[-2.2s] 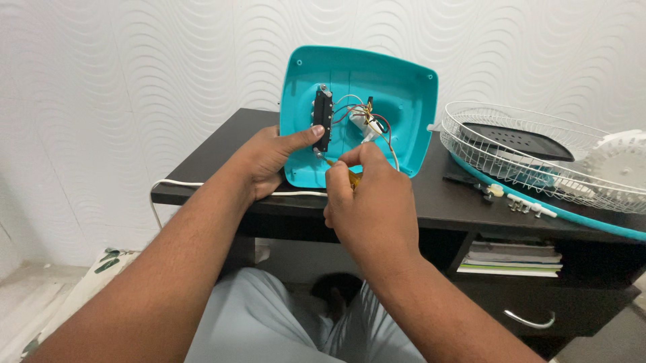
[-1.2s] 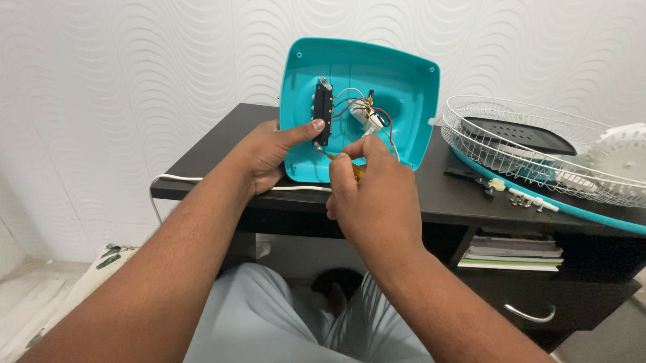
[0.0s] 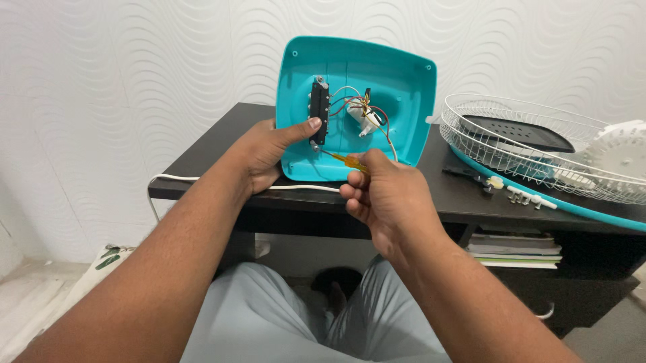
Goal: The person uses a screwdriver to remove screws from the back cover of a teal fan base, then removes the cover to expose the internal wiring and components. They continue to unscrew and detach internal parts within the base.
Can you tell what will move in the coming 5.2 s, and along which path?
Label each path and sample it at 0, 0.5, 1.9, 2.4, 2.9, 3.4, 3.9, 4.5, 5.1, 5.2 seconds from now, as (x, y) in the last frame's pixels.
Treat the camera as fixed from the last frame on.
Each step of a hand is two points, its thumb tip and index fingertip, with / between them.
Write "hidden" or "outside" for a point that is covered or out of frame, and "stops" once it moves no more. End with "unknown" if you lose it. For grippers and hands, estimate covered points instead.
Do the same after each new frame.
yellow-handled screwdriver: (347, 160) (334, 164) (342, 167) (351, 164) (346, 165) (345, 163) (342, 162) (341, 168) (338, 171) (338, 174)
left hand: (317, 120)/(321, 125) (317, 121)/(323, 126) (312, 154)/(320, 132) (312, 154)/(320, 137) (312, 156)/(319, 136) (312, 155)/(320, 136) (312, 144)/(319, 132) stops
right hand: (354, 150)/(347, 158) (328, 163)/(327, 148) (328, 172)/(328, 157) (337, 153)/(339, 166) (337, 160)/(335, 147) (333, 162)/(336, 153) (327, 158)/(339, 155) (325, 165)/(329, 158) (328, 173)/(322, 159) (329, 176)/(320, 162)

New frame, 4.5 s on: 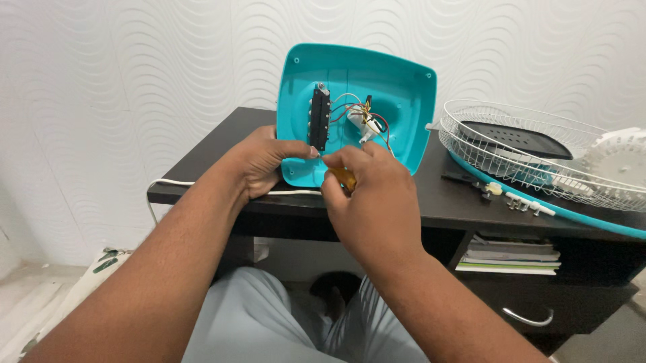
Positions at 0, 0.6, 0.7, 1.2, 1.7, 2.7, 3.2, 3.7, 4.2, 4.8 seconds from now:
yellow-handled screwdriver: (341, 174) (339, 178) (339, 181) (344, 179) (348, 184) (358, 145) (356, 152) (358, 152) (396, 125) (555, 162)
small metal screw: (318, 154) (318, 155) (319, 156) (319, 158) (320, 156) (319, 178) hidden hidden hidden hidden
right hand: (325, 172)/(330, 165) (328, 179)/(323, 166) (330, 183)/(321, 169) (325, 168)/(337, 175) (337, 166)/(338, 170) (345, 164)/(333, 159) (325, 184)/(342, 186) (326, 172)/(338, 174) (385, 167)/(392, 167) (543, 201)/(542, 194)

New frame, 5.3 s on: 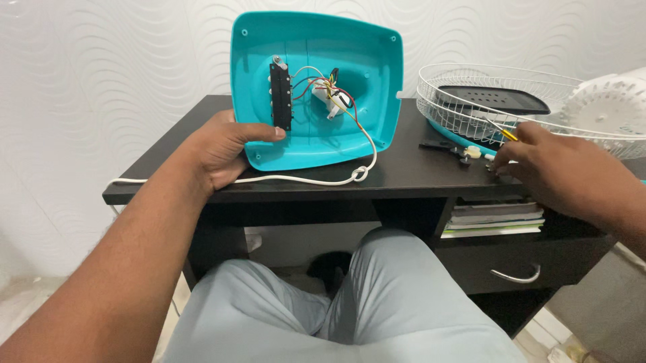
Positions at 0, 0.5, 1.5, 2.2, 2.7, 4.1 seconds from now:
yellow-handled screwdriver: (509, 135) (488, 110) (302, 71) (302, 55) stops
left hand: (282, 136)/(290, 116) (281, 137)/(288, 116) (279, 124)/(286, 110) (276, 121)/(283, 102) (276, 118)/(282, 102) (278, 123)/(280, 103)
right hand: (516, 173)/(512, 162) (496, 137)/(468, 96) (317, 69)/(316, 82) (301, 57)/(307, 46) (299, 56)/(303, 49) (286, 53)/(309, 57)

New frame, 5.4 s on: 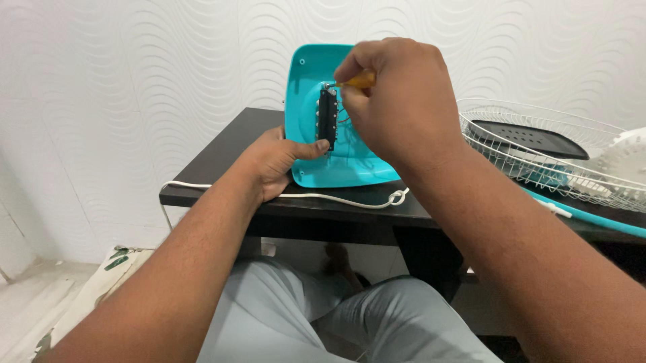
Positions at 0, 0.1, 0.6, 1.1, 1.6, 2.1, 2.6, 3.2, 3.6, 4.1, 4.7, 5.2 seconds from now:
yellow-handled screwdriver: (355, 82) (360, 81) (360, 77) (367, 71) (368, 86) (365, 88) (368, 83) (380, 42) (360, 46) (346, 45) (342, 46) (338, 47)
right hand: (342, 80)/(341, 68) (348, 83)/(347, 76) (340, 80)/(357, 81) (345, 78)/(358, 73) (352, 77)/(367, 87) (347, 85)/(364, 83) (350, 77)/(373, 83) (350, 54)/(351, 52) (329, 85)/(337, 87) (328, 90)/(336, 89) stops

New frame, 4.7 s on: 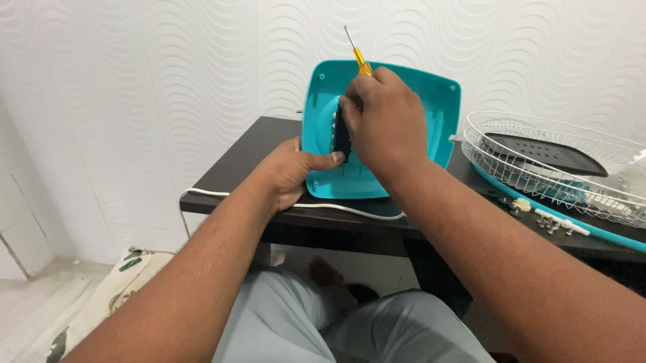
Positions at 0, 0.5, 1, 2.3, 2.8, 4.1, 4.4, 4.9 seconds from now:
yellow-handled screwdriver: (359, 58) (355, 60) (369, 62) (374, 68) (375, 62) (372, 66) (368, 63) (365, 62)

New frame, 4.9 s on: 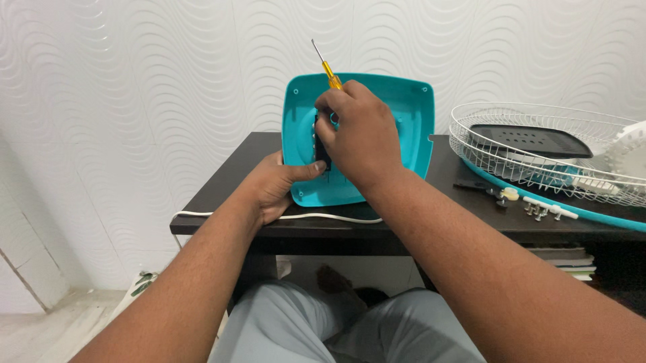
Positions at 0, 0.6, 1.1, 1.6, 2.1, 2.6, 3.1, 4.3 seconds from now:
yellow-handled screwdriver: (328, 71) (325, 70) (334, 74) (333, 71) (329, 77) (391, 64) (596, 177) (548, 175)
right hand: (322, 116)/(323, 107) (323, 115)/(319, 105) (324, 116)/(327, 112) (326, 116)/(323, 107) (317, 116)/(321, 113) (366, 103)/(366, 97) (534, 196)/(541, 198) (505, 203)/(512, 197)

